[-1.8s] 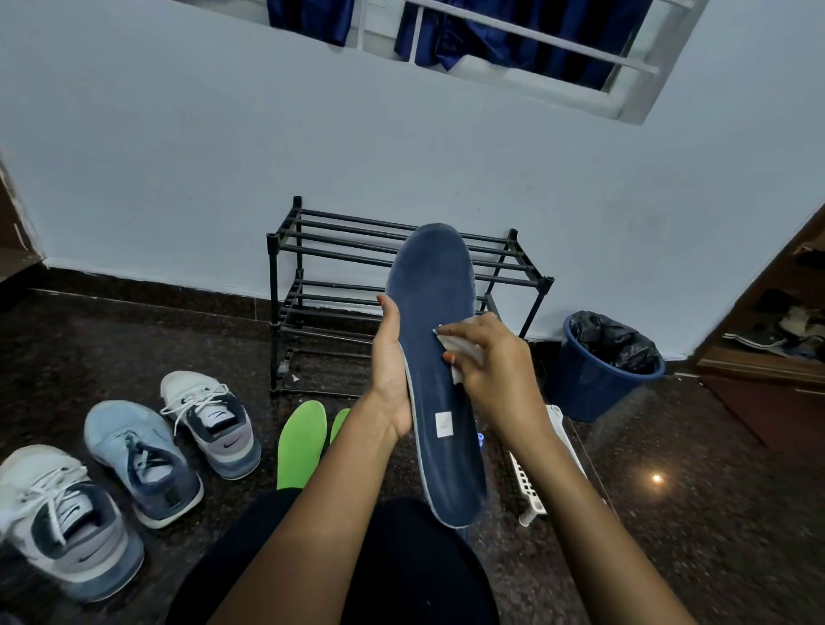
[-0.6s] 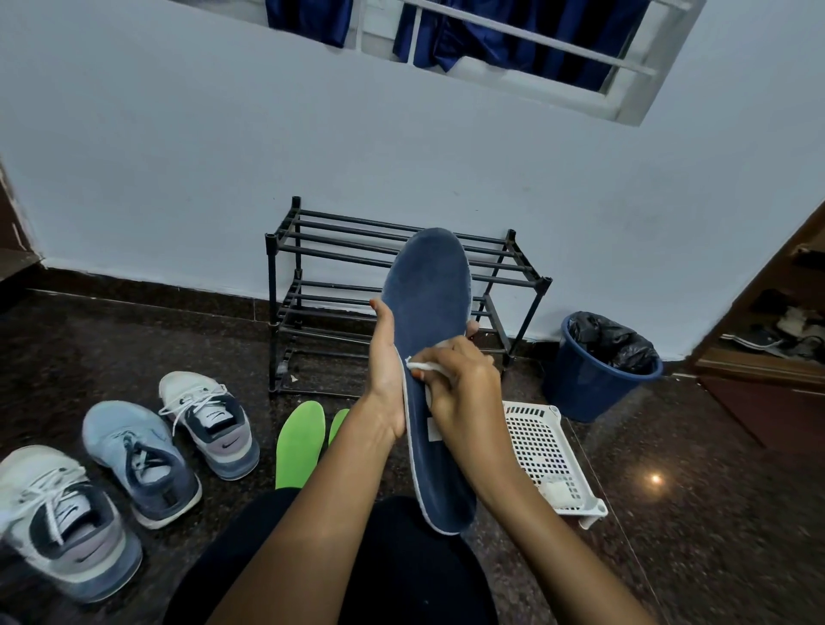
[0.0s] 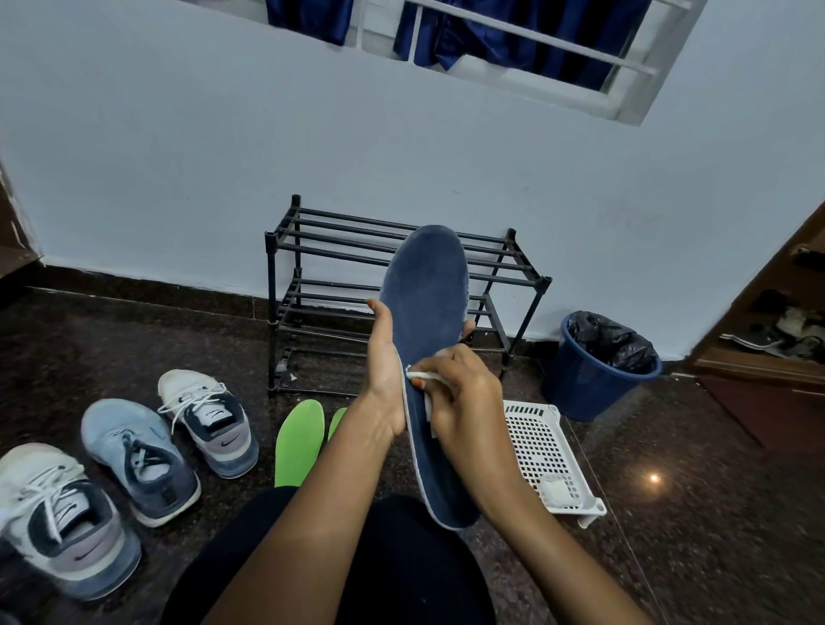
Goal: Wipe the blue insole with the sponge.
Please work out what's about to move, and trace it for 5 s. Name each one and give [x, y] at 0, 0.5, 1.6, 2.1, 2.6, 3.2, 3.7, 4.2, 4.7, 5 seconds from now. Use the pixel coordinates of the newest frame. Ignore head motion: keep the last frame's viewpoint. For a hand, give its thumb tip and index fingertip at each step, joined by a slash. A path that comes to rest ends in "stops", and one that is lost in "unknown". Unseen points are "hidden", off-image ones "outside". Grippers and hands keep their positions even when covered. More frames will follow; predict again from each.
small white sponge: [425, 378] [428, 374] [431, 353] [437, 348] [435, 353] [449, 349] [458, 343] [448, 352] [420, 373] [426, 366]
left hand: [376, 294]/[454, 316] [375, 294]/[453, 316] [391, 296]/[461, 324] [391, 299]/[464, 326] [386, 295]/[473, 323] [385, 297]/[474, 326] [398, 297]/[479, 333] [386, 294]/[471, 322] [376, 293]/[463, 309] [373, 293]/[460, 313]
right hand: [428, 377]/[407, 372] [435, 376]/[412, 370] [444, 360]/[422, 350] [450, 353]/[427, 345] [447, 353]/[432, 351] [455, 351]/[444, 346] [457, 342]/[448, 339] [452, 349]/[440, 345] [420, 376]/[408, 369] [427, 366]/[414, 358]

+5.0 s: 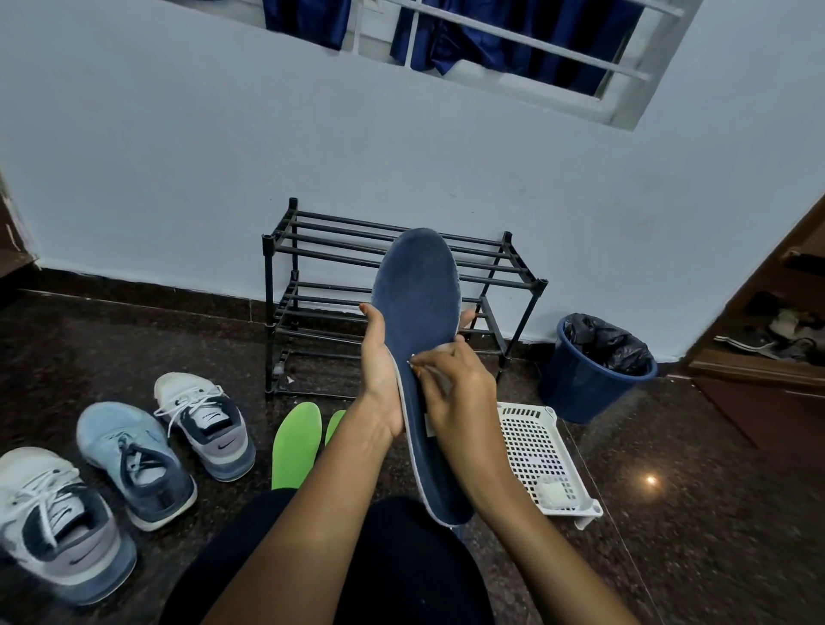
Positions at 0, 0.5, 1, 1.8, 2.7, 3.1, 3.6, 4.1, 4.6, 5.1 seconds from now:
dark blue insole with white label: [424, 363] [423, 363] [425, 363] [417, 359] [425, 362] [427, 361] [434, 342] [420, 336] stops
small white sponge: [423, 367] [431, 382] [434, 384] [427, 397] [457, 378] [449, 376] [457, 354] [416, 357] [415, 372] [415, 376]
left hand: [371, 295]/[457, 315] [372, 296]/[453, 311] [371, 297]/[455, 310] [364, 295]/[447, 307] [370, 296]/[463, 310] [373, 295]/[468, 311] [426, 301]/[488, 338] [391, 289]/[474, 317] [384, 289]/[463, 313] [382, 291]/[453, 314]
right hand: [424, 368]/[411, 360] [423, 377]/[410, 370] [422, 381]/[409, 375] [417, 398]/[403, 392] [449, 377]/[436, 367] [442, 375]/[430, 369] [449, 347]/[438, 336] [421, 363]/[412, 353] [413, 377]/[408, 364] [417, 378]/[409, 373]

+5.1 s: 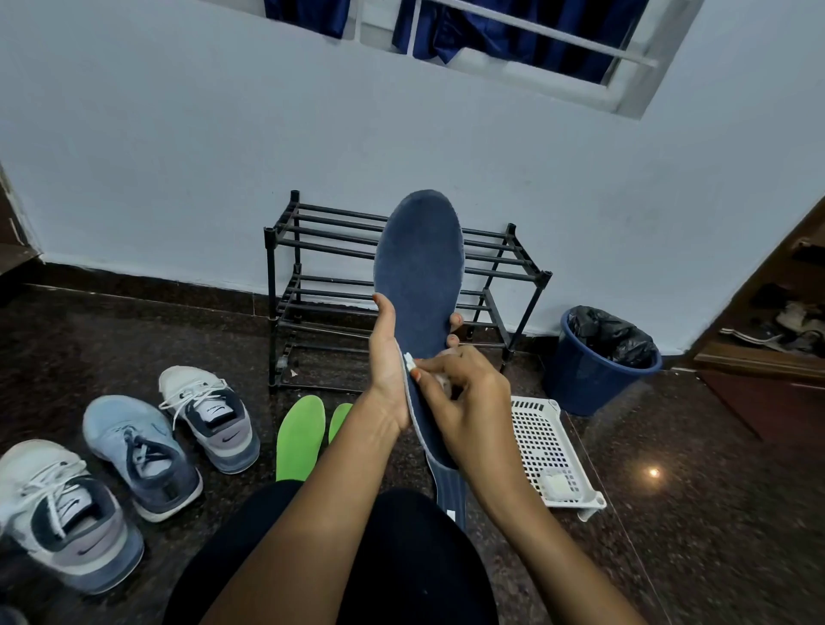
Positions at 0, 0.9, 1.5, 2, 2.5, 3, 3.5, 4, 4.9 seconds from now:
small white sponge: [418, 369] [417, 383] [431, 369] [436, 357] [435, 355] [433, 353] [431, 357] [435, 362] [434, 340]
left hand: [385, 283]/[457, 305] [373, 282]/[447, 298] [380, 283]/[457, 301] [384, 286]/[462, 313] [383, 287]/[466, 312] [371, 291]/[467, 294] stops
right hand: [420, 370]/[412, 365] [413, 383]/[404, 379] [434, 368]/[426, 364] [444, 360]/[432, 354] [442, 356]/[432, 351] [442, 356]/[431, 348] [439, 361]/[428, 352] [444, 366]/[435, 358] [441, 344]/[432, 337]

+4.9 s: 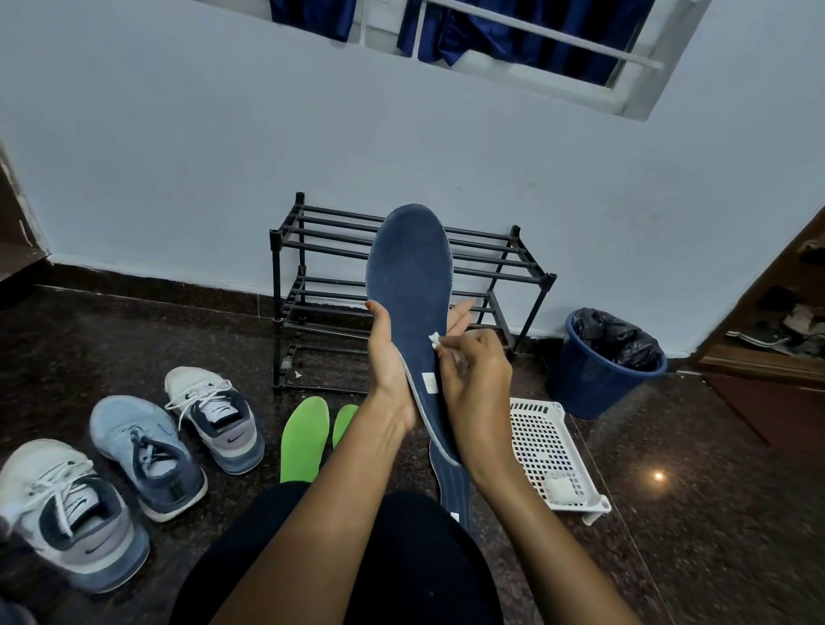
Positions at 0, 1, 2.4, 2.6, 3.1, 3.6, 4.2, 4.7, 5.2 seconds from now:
dark blue insole with white label: [418, 327] [433, 327] [423, 328] [417, 326] [439, 313] [427, 308] [427, 306] stops
small white sponge: [440, 343] [455, 318] [435, 354] [427, 386] [454, 352] [429, 365] stops
left hand: [377, 294]/[461, 304] [397, 298]/[477, 326] [381, 291]/[455, 296] [374, 291]/[441, 289] [433, 297]/[485, 322] [397, 292]/[472, 320] [397, 292]/[469, 323] [397, 290]/[474, 311] [401, 289]/[480, 308]
right hand: [447, 347]/[438, 339] [460, 320]/[450, 317] [440, 357]/[429, 349] [424, 384]/[415, 377] [449, 346]/[441, 332] [432, 362]/[422, 353] [430, 364]/[420, 355] stops

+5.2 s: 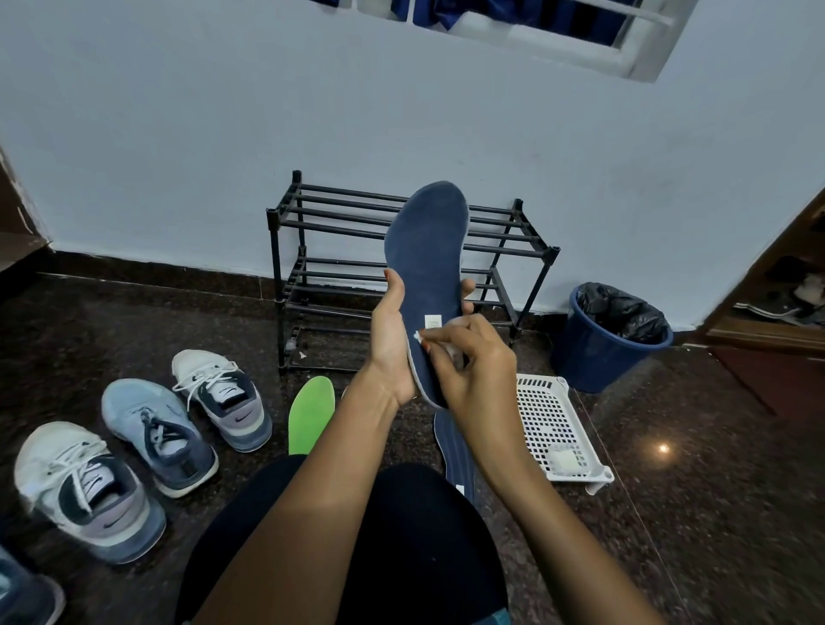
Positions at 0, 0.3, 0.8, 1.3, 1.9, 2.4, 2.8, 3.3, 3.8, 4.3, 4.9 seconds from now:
small white sponge: [428, 341] [418, 370] [424, 354] [431, 351] [443, 343] [440, 342] [457, 312] [460, 308] [452, 311] [442, 317] [449, 336]
left hand: [398, 262]/[479, 279] [400, 260]/[479, 275] [391, 263]/[469, 277] [388, 262]/[470, 279] [391, 266]/[468, 276] [385, 268]/[457, 270] [392, 270]/[470, 274] [396, 270]/[479, 282] [402, 269]/[495, 285] [404, 268]/[490, 289] [391, 264]/[487, 281]
right hand: [432, 342]/[420, 334] [421, 375]/[411, 367] [427, 356]/[417, 345] [436, 353]/[427, 346] [446, 343]/[437, 335] [443, 344]/[435, 333] [461, 315]/[456, 305] [465, 310]/[457, 302] [457, 313]/[450, 303] [447, 318]/[436, 309] [451, 339]/[438, 332]

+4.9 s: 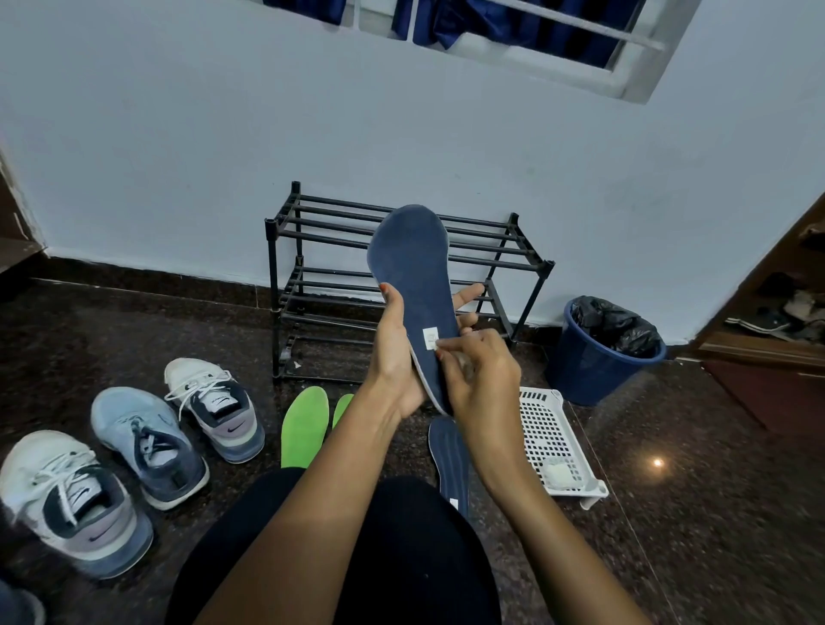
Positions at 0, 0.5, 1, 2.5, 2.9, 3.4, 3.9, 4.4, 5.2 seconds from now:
dark blue insole with white label: [420, 291] [410, 287] [419, 287] [415, 277] [418, 282] [413, 281] [411, 281] [406, 284] [402, 277]
small white sponge: [445, 349] [431, 371] [462, 352] [429, 367] [434, 356] [430, 358] [432, 369] [435, 366] [435, 377]
left hand: [388, 277]/[482, 295] [380, 273]/[475, 286] [425, 278]/[489, 302] [387, 273]/[460, 288] [391, 276]/[471, 289] [387, 277]/[470, 293] [384, 276]/[466, 290] [379, 276]/[458, 285] [383, 276]/[456, 290]
right hand: [446, 352]/[433, 344] [436, 373]/[425, 365] [453, 343]/[445, 331] [429, 372]/[418, 362] [437, 357]/[425, 348] [433, 359]/[421, 350] [436, 370]/[426, 363] [441, 368]/[428, 359] [439, 380]/[426, 371]

